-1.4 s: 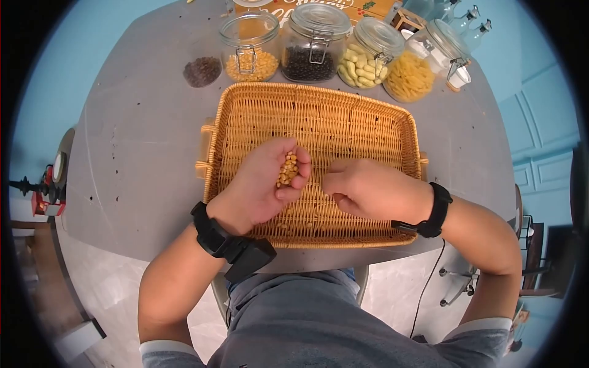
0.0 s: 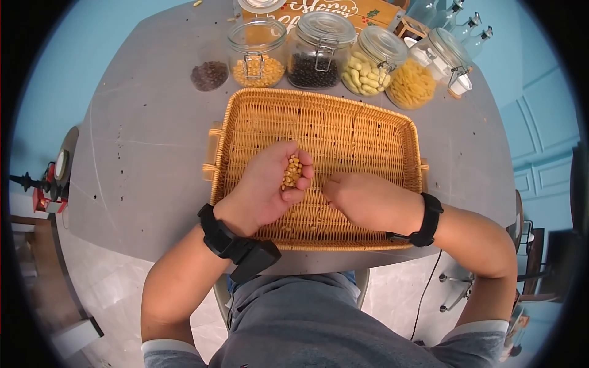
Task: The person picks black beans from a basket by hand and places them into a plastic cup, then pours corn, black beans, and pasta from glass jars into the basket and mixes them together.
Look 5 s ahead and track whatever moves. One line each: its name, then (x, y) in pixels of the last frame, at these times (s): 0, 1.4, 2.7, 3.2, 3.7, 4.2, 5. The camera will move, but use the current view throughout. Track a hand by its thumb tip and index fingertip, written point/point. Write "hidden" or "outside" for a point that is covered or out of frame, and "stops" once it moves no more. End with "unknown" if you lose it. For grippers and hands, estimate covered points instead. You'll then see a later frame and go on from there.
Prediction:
handful of corn kernels: (292, 172) (274, 158) (257, 145) (275, 73) (292, 18) hidden hidden
left hand: (295, 147)/(306, 160) (275, 132)/(284, 140) (257, 119)/(273, 121) (351, 141)/(359, 115) (187, 56)/(203, 75) (144, 8)/(160, 8) outside
right hand: (335, 201)/(334, 195) (315, 211)/(309, 206) (293, 114)/(282, 108) (310, 122)/(284, 118) outside/(287, 0) outside (246, 81)/(267, 72)

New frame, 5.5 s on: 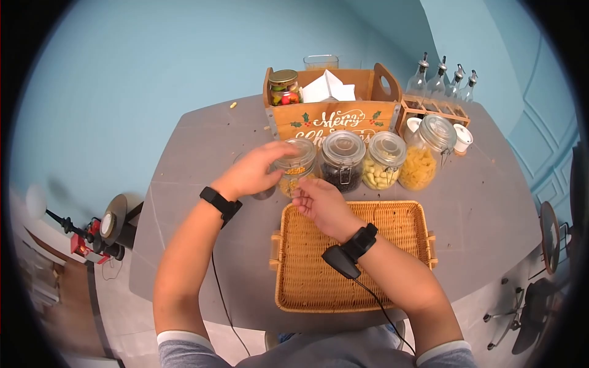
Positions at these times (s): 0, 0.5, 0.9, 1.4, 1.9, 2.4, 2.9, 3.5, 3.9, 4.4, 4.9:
left hand: (283, 173)/(296, 152) (283, 172)/(296, 166) (288, 175)/(296, 167) (287, 178)/(294, 169) (286, 178)/(294, 169) (286, 177)/(291, 163) (272, 173)/(276, 156) (290, 165)/(302, 159) (288, 164)/(302, 158) (299, 171)/(304, 151) (278, 121)/(278, 110)
right hand: (297, 186)/(299, 189) (301, 165)/(299, 177) (298, 182)/(299, 185) (297, 201)/(307, 200) (300, 195)/(310, 196) (427, 233)/(436, 215) (410, 232)/(412, 213) (294, 166)/(301, 187) (293, 166)/(298, 191) (297, 193)/(299, 187) (292, 195)/(296, 192)

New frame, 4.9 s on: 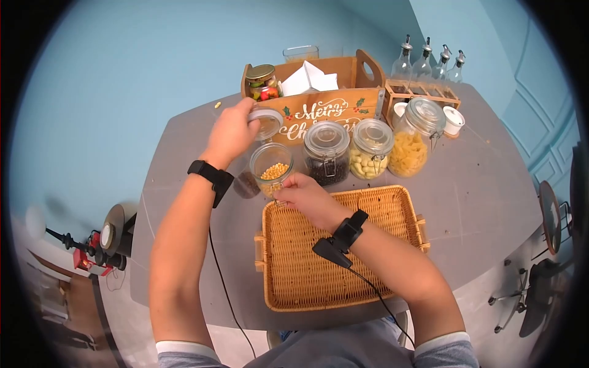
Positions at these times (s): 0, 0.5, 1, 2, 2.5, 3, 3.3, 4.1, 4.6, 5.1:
glass clip-top corn jar: (272, 169) (311, 175) (376, 217) (384, 210) (337, 215) (264, 152) (269, 153) (275, 153) stops
left hand: (255, 119)/(255, 107) (248, 71)/(247, 65) (309, 172)/(304, 163) (299, 210)/(301, 204) (234, 136)/(243, 114) (228, 70)/(236, 58) (241, 83)/(249, 71) (265, 91)/(270, 83) (268, 99)/(274, 90) (257, 110)/(255, 89)
right hand: (276, 192)/(280, 189) (330, 199)/(329, 174) (381, 245)/(409, 179) (387, 247)/(398, 195) (350, 250)/(379, 166) (269, 158)/(284, 145) (269, 166)/(282, 152) (274, 168)/(279, 161) (277, 172)/(283, 166) (276, 176)/(284, 169)

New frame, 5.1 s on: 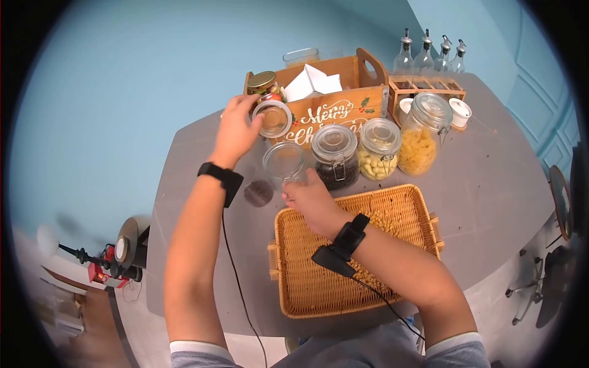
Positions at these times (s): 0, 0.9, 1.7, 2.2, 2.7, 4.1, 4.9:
clear plastic cup: (256, 186) (265, 184) (390, 238) (395, 231) (243, 207) hidden hidden
left hand: (261, 118)/(257, 97) (273, 208)/(252, 149) (342, 322)/(343, 297) (334, 298)/(322, 256) (246, 220)/(199, 169) (319, 166)/(341, 142) (316, 163)/(338, 144)
right hand: (285, 184)/(293, 176) (327, 264)/(325, 180) (405, 253)/(370, 230) (412, 263)/(380, 213) (322, 209)/(330, 171) (340, 152)/(340, 177) (335, 149)/(333, 161)

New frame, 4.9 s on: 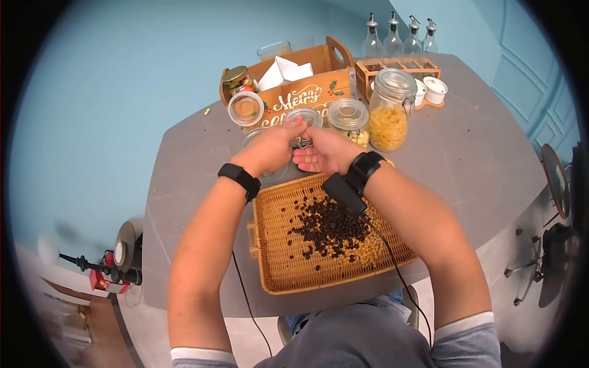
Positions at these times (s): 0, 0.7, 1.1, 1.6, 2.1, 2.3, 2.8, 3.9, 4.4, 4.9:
glass clip-top black bean jar: (304, 138) (305, 140) (308, 140) (304, 139) (302, 134) (298, 125) (347, 169) (349, 189) (347, 172) (306, 141)
left hand: (285, 144)/(304, 124) (297, 136)/(305, 125) (304, 138)/(306, 116) (294, 101)/(309, 91) (280, 80)/(295, 67) (269, 58)/(285, 43) (296, 66)/(313, 40) (267, 201)/(269, 193) (249, 115)/(257, 94) (282, 43)/(279, 36)
right hand: (301, 129)/(300, 140) (306, 147)/(309, 140) (310, 156)/(316, 153) (309, 146)/(311, 153) (306, 161)/(308, 163) (309, 163)/(309, 162) (402, 155)/(338, 166) (344, 203)/(376, 156) (400, 128)/(365, 135) (339, 171)/(333, 179)

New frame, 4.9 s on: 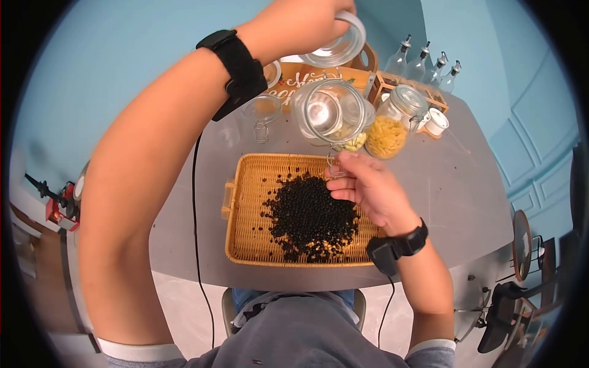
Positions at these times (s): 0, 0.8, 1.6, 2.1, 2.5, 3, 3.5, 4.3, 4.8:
glass clip-top black bean jar: (329, 112) (312, 111) (310, 117) (311, 123) stops
glass clip-top peanut jar: (358, 126) (358, 126) (358, 126) (358, 126) (353, 125) (353, 124) (352, 124) (372, 155) (363, 162)
left hand: (346, 22)/(344, 17) (326, 52)/(328, 46) (320, 63)/(324, 58) (349, 86)/(361, 79) (347, 112)/(368, 116) (350, 114)/(369, 115) (363, 103)/(369, 87) (316, 120)/(322, 97) (281, 176)/(288, 153)
right hand: (346, 152)/(334, 160) (306, 128)/(303, 131) (304, 123)/(299, 129) (335, 135)/(336, 148) (365, 119)/(356, 137) (355, 135)/(352, 136) (355, 134)/(353, 132) (374, 189)/(382, 195) (359, 206)/(366, 207)

